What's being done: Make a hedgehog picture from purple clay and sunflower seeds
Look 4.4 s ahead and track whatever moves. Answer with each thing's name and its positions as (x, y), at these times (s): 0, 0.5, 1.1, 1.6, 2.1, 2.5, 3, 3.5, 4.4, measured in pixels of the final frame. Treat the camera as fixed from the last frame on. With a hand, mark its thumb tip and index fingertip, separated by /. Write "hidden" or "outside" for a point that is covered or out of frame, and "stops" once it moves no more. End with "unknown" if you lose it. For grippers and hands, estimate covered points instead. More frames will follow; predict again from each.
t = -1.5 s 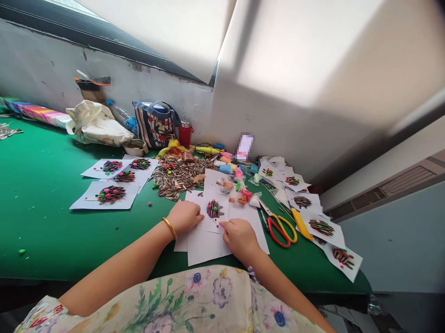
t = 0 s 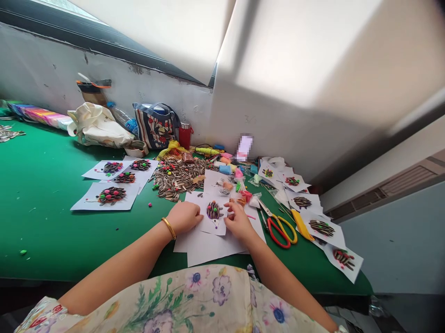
paper card with seed hedgehog: (214, 211) (218, 207) (197, 199) (106, 177) (102, 182) stops
black pen: (264, 220) (264, 220) (264, 220) (264, 220) (264, 220) (264, 220) (264, 220) (264, 220) (260, 211)
white paper sheet: (214, 242) (214, 242) (214, 242) (214, 242) (214, 242) (214, 242) (223, 233) (224, 223) (228, 225)
pink plastic clay tool: (250, 217) (250, 217) (250, 217) (250, 217) (250, 217) (250, 217) (250, 217) (233, 215) (246, 204)
left hand: (203, 215)/(196, 220) (206, 223)/(196, 241) (185, 204)/(194, 200) (101, 172)/(103, 177) (100, 153)/(86, 158) (186, 192)/(186, 186) (212, 239)/(216, 216) (212, 241)/(221, 216) (217, 248)/(221, 233)
right hand: (227, 218)/(224, 207) (230, 215)/(232, 206) (221, 220)/(223, 211) (221, 219)/(222, 210) (220, 221)/(220, 212) (232, 219)/(227, 214) (234, 226)/(232, 222) (231, 216)/(228, 212) (262, 219)/(260, 212)

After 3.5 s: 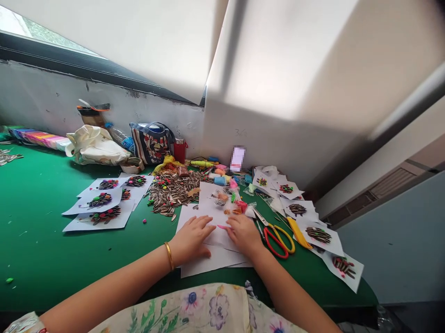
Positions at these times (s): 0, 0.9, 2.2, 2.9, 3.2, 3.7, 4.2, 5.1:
black pen: (259, 228) (256, 222) (227, 233) (230, 223) (230, 224) (236, 221) (228, 228) (225, 230)
pink plastic clay tool: (225, 228) (240, 215) stops
left hand: (208, 256)/(217, 229) (214, 263)/(217, 247) (212, 250)/(214, 239) (213, 246)/(215, 235) (214, 258)/(221, 239) (208, 243)/(211, 239) (206, 241)/(209, 216) (205, 241)/(209, 215)
right hand: (227, 228)/(224, 224) (259, 230)/(257, 222) (226, 234)/(220, 228) (224, 221)/(221, 215) (224, 220)/(222, 215) (232, 218)/(228, 212) (214, 228)/(215, 228) (213, 233)/(213, 235)

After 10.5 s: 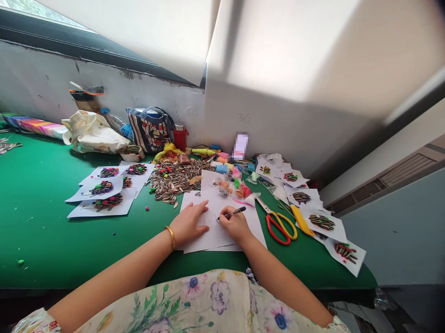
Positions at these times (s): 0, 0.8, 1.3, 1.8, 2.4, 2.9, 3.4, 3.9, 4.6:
black pen: (232, 213) (231, 215) (230, 214) (236, 211) (245, 212) (238, 214) (235, 216) (242, 211) (246, 210)
right hand: (223, 217)/(221, 218) (221, 215)/(216, 214) (220, 214)/(216, 213) (228, 208)/(224, 207) (236, 214)/(232, 217) (228, 214)/(224, 216) (224, 217)/(221, 219) (234, 213)/(231, 216) (239, 212)/(235, 214)

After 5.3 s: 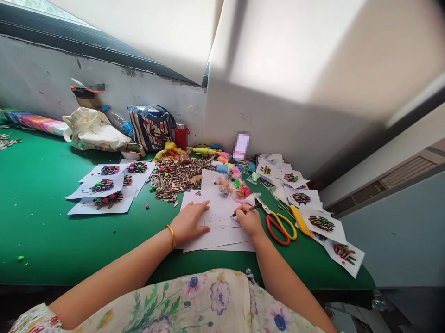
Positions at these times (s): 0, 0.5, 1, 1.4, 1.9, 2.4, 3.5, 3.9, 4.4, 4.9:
black pen: (246, 210) (246, 210) (241, 214) (239, 214) (238, 214) (238, 215) (238, 214) (239, 214) (243, 212) (243, 213)
right hand: (239, 211)/(235, 214) (239, 211)/(235, 214) (231, 215)/(227, 218) (229, 216)/(225, 219) (228, 216)/(224, 219) (229, 216)/(224, 219) (230, 216)/(226, 219) (230, 215)/(226, 218) (236, 213)/(231, 216) (235, 214)/(231, 216)

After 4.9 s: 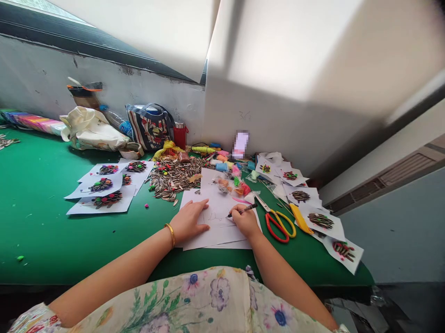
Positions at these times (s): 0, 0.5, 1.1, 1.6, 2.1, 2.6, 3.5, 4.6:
black pen: (242, 211) (242, 211) (242, 211) (243, 211) (243, 210) (237, 213) (230, 213) (234, 212)
right hand: (234, 212)/(230, 215) (234, 213)/(230, 215) (235, 213)/(231, 216) (235, 212)/(231, 215) (235, 211)/(231, 214) (226, 211)/(222, 213) (220, 212)/(216, 215) (224, 209)/(220, 210)

